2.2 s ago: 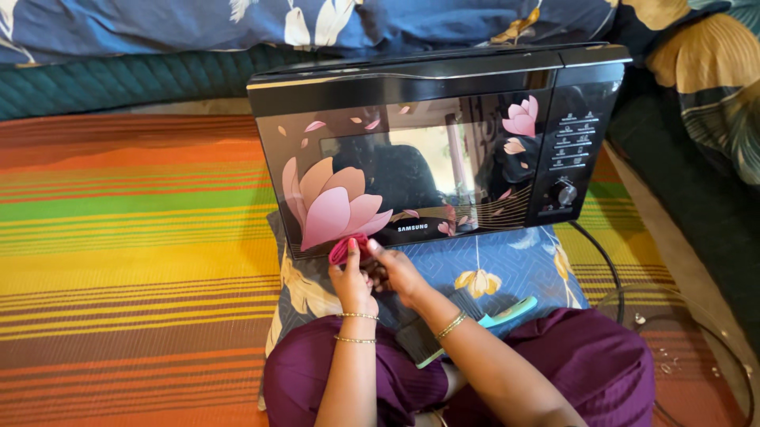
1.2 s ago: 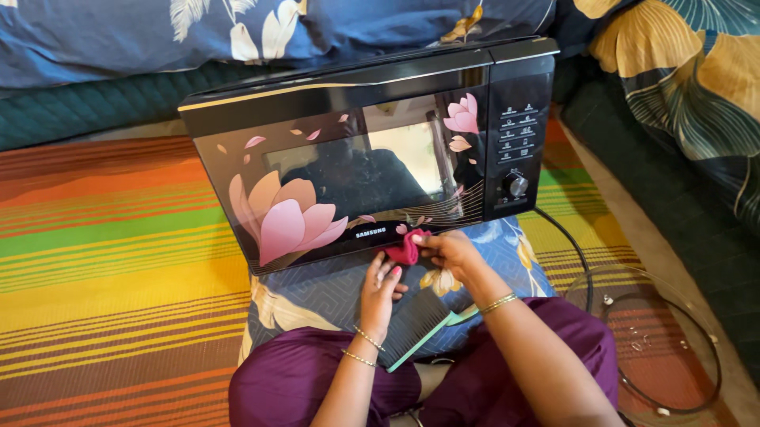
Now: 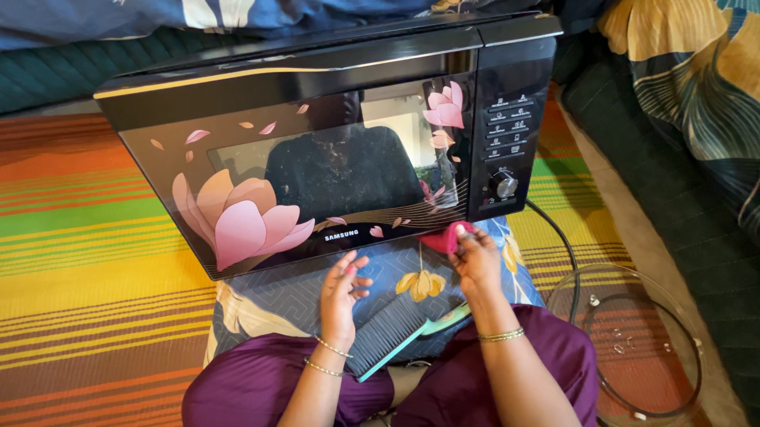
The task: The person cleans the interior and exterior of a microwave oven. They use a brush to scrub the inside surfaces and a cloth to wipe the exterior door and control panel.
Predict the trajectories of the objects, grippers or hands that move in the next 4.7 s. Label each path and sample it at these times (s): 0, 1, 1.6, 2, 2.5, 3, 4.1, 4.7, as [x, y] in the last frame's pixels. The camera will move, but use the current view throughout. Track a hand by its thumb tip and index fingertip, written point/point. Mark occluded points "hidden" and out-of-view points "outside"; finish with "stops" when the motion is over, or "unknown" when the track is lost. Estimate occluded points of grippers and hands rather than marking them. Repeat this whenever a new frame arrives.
pink-red cleaning cloth: [446, 237] [436, 236] [450, 235] [441, 239] [404, 246] [345, 254] [175, 244] [145, 76]
left hand: [352, 270]/[353, 252] [381, 347]/[396, 337] [386, 342]/[387, 315] [375, 309]/[376, 301] [351, 284]/[349, 270] [336, 273]/[355, 268] [239, 252]/[182, 245] [192, 94]/[148, 77]
right hand: [460, 228]/[467, 228] [444, 225]/[438, 250] [458, 228]/[455, 241] [457, 229]/[451, 241] [415, 241]/[413, 253] [365, 286]/[361, 282] [397, 243]/[429, 206] [398, 242]/[431, 207]

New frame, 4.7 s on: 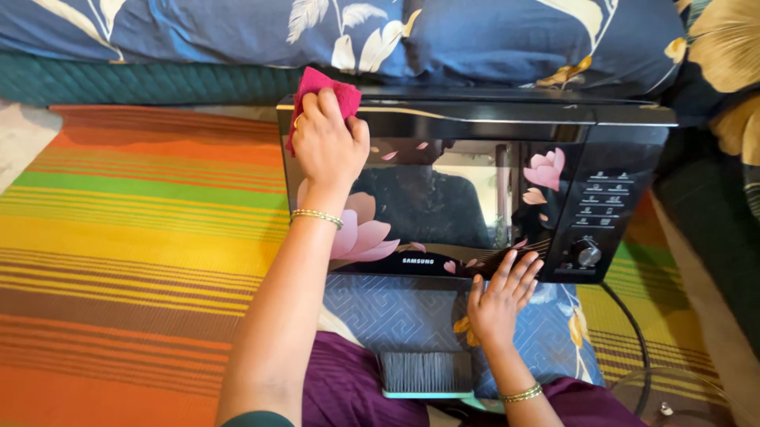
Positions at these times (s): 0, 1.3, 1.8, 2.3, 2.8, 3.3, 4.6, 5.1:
pink-red cleaning cloth: [324, 100] [404, 283] [423, 287] [522, 257] [421, 271] [494, 249] [513, 284] [493, 300]
left hand: [351, 117]/[326, 100] [426, 302]/[423, 296] [417, 292]/[412, 287] [419, 280]/[416, 271] [420, 280]/[422, 265] [424, 280]/[424, 259] [447, 344]/[437, 336] [437, 370]/[422, 353]
right hand: [477, 276]/[517, 251] [473, 286]/[497, 257] [464, 285]/[480, 257] [527, 268]/[548, 274] [418, 312]/[408, 289] [477, 273]/[483, 266] [505, 305]/[515, 294] [435, 361]/[437, 332]

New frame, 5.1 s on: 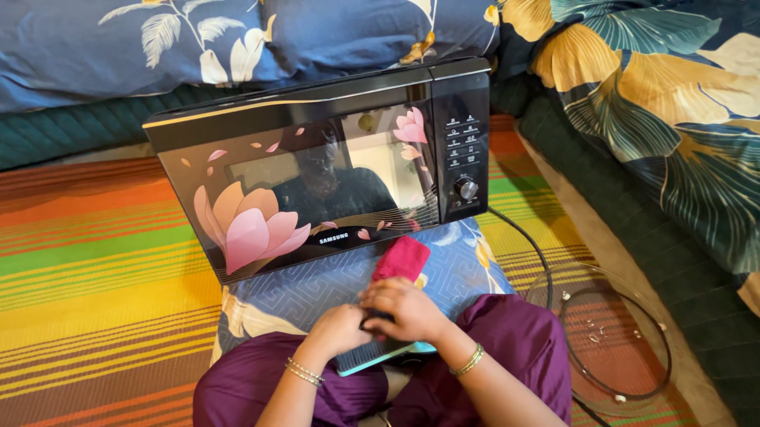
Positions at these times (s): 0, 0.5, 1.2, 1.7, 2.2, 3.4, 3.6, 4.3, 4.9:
mint-green hand brush: [378, 352] [346, 326] [460, 143] [486, 146] [508, 146] [468, 154] [515, 145] [532, 147] [525, 147]
left hand: [378, 338]/[362, 328] [346, 314]/[325, 313] [411, 272]/[408, 243] [410, 274]/[405, 244] [410, 273]/[406, 249] stops
right hand: [370, 327]/[365, 300] [374, 333]/[356, 277] [453, 179]/[470, 153] [469, 182]/[487, 162] [492, 176]/[498, 165] [460, 185]/[479, 166] [491, 173]/[513, 160] [504, 173]/[524, 162] [503, 175]/[520, 162]

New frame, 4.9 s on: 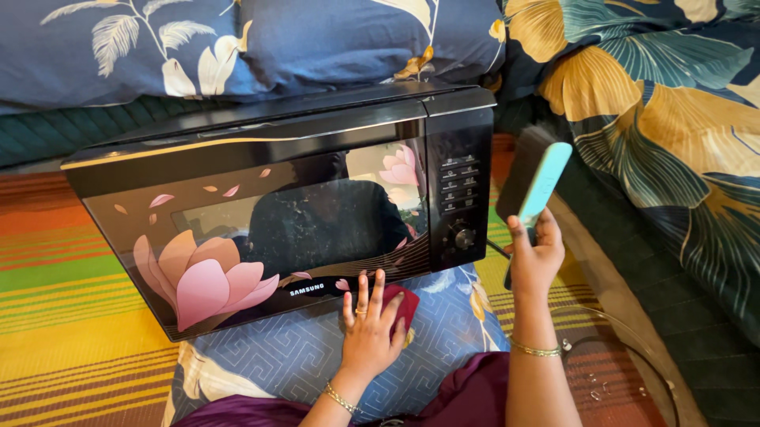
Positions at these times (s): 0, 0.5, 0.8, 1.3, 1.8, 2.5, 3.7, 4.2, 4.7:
mint-green hand brush: [536, 184] [453, 209] [455, 211] [460, 208] [466, 194] [360, 248] [513, 183] [443, 209] [467, 237]
left hand: [402, 322]/[399, 294] [401, 321]/[397, 295] [401, 322]/[398, 295] [400, 321]/[398, 295] [401, 322]/[398, 294] [407, 325]/[396, 291] [403, 323]/[399, 296] [402, 327]/[401, 300] [399, 341]/[397, 314]
right hand: [509, 217]/[530, 202] [466, 230]/[488, 223] [465, 233]/[491, 224] [466, 232]/[494, 231] [467, 233]/[487, 203] [378, 290]/[387, 248] [493, 220]/[509, 206] [437, 249]/[450, 224] [451, 273]/[473, 254]

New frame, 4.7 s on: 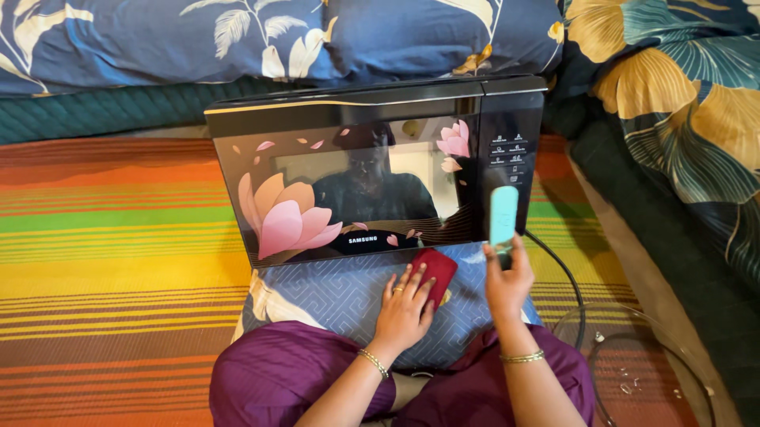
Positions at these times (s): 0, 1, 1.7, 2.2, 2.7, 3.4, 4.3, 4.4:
mint-green hand brush: [502, 216] [495, 219] [415, 142] [235, 172] [230, 250] [424, 182] [480, 139] [480, 139]
left hand: [431, 302]/[432, 279] [311, 228]/[310, 205] [216, 225]/[232, 210] [209, 227]/[227, 212] [177, 246]/[172, 238] [278, 234]/[234, 216] [376, 262]/[369, 231] [375, 263]/[368, 231]
right hand: [485, 247]/[507, 232] [476, 249]/[517, 221] [411, 183]/[428, 142] [258, 210]/[244, 173] [264, 285]/[235, 251] [431, 224]/[443, 186] [466, 176]/[496, 140] [470, 177]/[499, 141]

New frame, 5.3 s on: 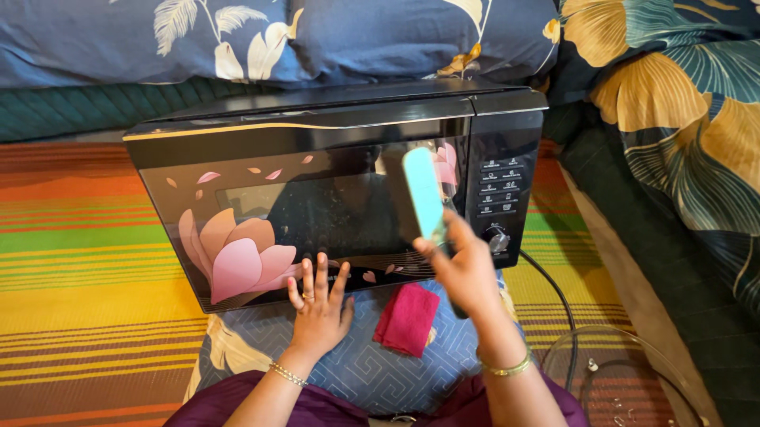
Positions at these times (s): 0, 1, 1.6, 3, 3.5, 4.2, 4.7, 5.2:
mint-green hand brush: [417, 196] [528, 169] [410, 197] [582, 183] [419, 239] [389, 267] [440, 252] [473, 274]
right hand: [420, 243]/[438, 213] [506, 209]/[530, 190] [414, 239]/[436, 203] [546, 220]/[572, 206] [422, 279]/[437, 256] [401, 303]/[418, 269] [432, 292]/[456, 266] [451, 302]/[470, 288]

